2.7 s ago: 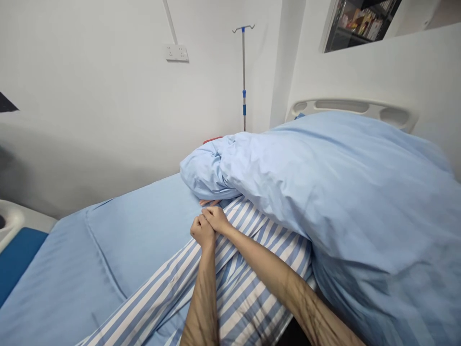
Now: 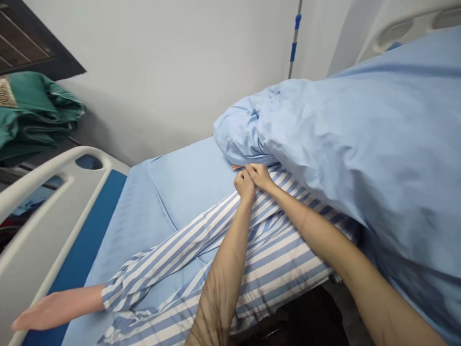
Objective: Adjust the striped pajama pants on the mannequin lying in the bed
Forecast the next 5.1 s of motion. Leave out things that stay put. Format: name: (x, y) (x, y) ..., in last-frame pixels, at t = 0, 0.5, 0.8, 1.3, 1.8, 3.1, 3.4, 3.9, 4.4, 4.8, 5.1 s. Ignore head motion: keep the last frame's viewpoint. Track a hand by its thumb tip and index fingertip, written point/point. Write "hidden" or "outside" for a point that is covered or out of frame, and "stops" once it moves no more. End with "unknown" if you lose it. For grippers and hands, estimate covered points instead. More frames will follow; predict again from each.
blue and white striped pajama pants: (251, 245) (238, 253) (238, 250) (217, 264) (207, 269) (218, 265) (218, 265) (217, 267) (219, 263) (219, 261) (217, 255)
left hand: (245, 171)/(251, 178) (128, 238)/(128, 253) (127, 257)/(131, 268) (134, 261)/(143, 260) (105, 258)/(103, 275) (135, 246)/(140, 257) (128, 236)/(132, 246) (144, 236)/(150, 245) (151, 233)/(153, 244) (135, 219)/(141, 229) (159, 224)/(165, 234)
right hand: (245, 166)/(246, 176) (245, 172)/(244, 178) (245, 176)/(247, 182) (111, 267)/(122, 276) (122, 255)/(135, 264) (138, 244)/(148, 255) (139, 241)/(150, 252) (137, 240)/(146, 251) (158, 227)/(166, 238) (159, 221)/(167, 233) (162, 219)/(169, 230)

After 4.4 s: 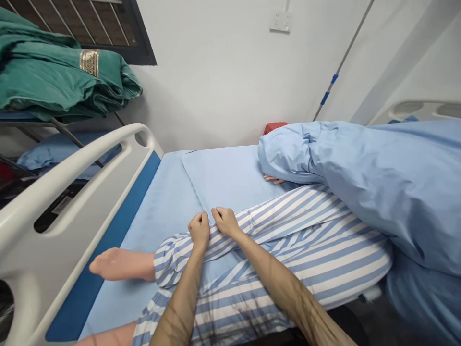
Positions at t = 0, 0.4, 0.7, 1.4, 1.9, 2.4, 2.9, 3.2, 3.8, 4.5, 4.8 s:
blue and white striped pajama pants: (270, 255) (275, 252) (269, 247) (262, 253) (265, 251) (264, 254) (265, 249) (269, 248) (269, 246) (273, 243) (273, 244)
left hand: (206, 214)/(206, 225) (207, 197)/(210, 207) (216, 207)/(219, 218) (218, 207)/(220, 218) (231, 194)/(235, 205) (242, 199)/(243, 209) (243, 199)/(243, 210) (243, 200)/(243, 210) (253, 196)/(258, 203) (255, 195)/(257, 205) (256, 194)/(257, 202)
right hand: (214, 210)/(219, 222) (217, 205)/(222, 217) (221, 203)/(224, 215) (235, 199)/(240, 211) (239, 195)/(242, 206) (255, 186)/(259, 197) (254, 192)/(258, 203) (254, 191)/(257, 204) (260, 187)/(262, 199) (264, 188)/(269, 199) (266, 187)/(268, 198)

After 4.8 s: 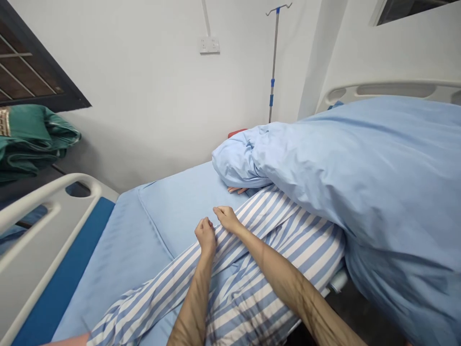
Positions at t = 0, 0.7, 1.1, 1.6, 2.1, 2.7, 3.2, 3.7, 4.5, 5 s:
blue and white striped pajama pants: (230, 269) (237, 265) (237, 265) (239, 262) (243, 260) (245, 260) (246, 259) (252, 253) (251, 257) (243, 266)
left hand: (206, 218)/(209, 226) (214, 210)/(217, 220) (215, 211)/(216, 221) (220, 210)/(219, 221) (221, 201)/(224, 209) (225, 203)/(228, 212) (228, 205)/(229, 214) (234, 192)/(236, 201) (237, 197)/(239, 205) (231, 203)/(231, 212)
right hand: (213, 208)/(219, 218) (215, 206)/(220, 216) (218, 199)/(223, 210) (225, 199)/(231, 209) (225, 199)/(230, 210) (226, 198)/(231, 207) (237, 191)/(243, 200) (238, 189)/(242, 199) (240, 185)/(241, 194) (244, 188)/(242, 196)

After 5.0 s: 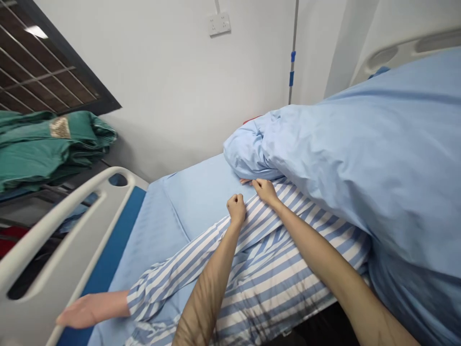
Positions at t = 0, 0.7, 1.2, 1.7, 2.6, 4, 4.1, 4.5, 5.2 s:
blue and white striped pajama pants: (249, 258) (248, 262) (243, 267) (231, 270) (228, 274) (235, 270) (234, 269) (231, 267) (226, 266)
left hand: (239, 196)/(239, 204) (156, 262)/(157, 272) (154, 264)/(158, 268) (154, 268)/(159, 267) (147, 257)/(158, 261) (167, 241)/(177, 246) (168, 240)/(179, 244) (171, 239)/(178, 248) (189, 226)/(195, 236)
right hand: (253, 181)/(250, 189) (254, 182)/(252, 190) (247, 186)/(249, 196) (141, 264)/(147, 275) (143, 256)/(151, 268) (171, 236)/(173, 249) (168, 236)/(172, 248) (184, 229)/(189, 241) (194, 217)/(200, 229)

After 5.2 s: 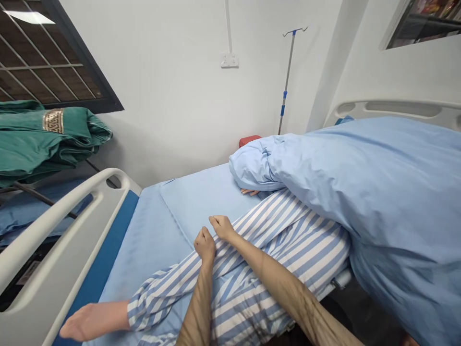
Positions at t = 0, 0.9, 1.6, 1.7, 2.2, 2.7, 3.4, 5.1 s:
blue and white striped pajama pants: (241, 264) (245, 259) (257, 251) (258, 250) (263, 248) (270, 244) (259, 253) (251, 276)
left hand: (204, 229)/(209, 238) (219, 214)/(224, 223) (239, 206)/(244, 214) (239, 202)/(244, 209) (249, 196)/(253, 204) unknown
right hand: (210, 219)/(216, 231) (236, 208)/(241, 217) (247, 195)/(250, 205) (249, 198)/(251, 207) (250, 194)/(250, 201) (263, 183)/(260, 192) (267, 184)/(265, 192) (248, 286)/(250, 295)

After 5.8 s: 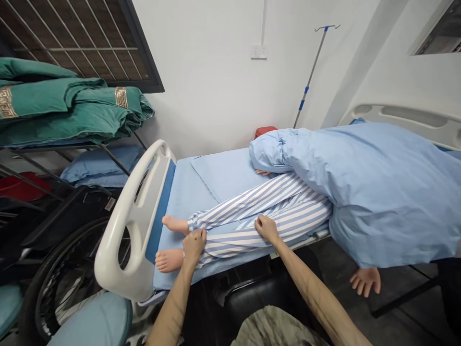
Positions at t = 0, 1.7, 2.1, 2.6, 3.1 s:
left hand: (203, 230)/(202, 235) (210, 235)/(211, 239) (210, 236)/(212, 240) (204, 229)/(209, 233) unknown
right hand: (257, 221)/(258, 226) (256, 222)/(256, 225) (243, 225)/(243, 228) stops

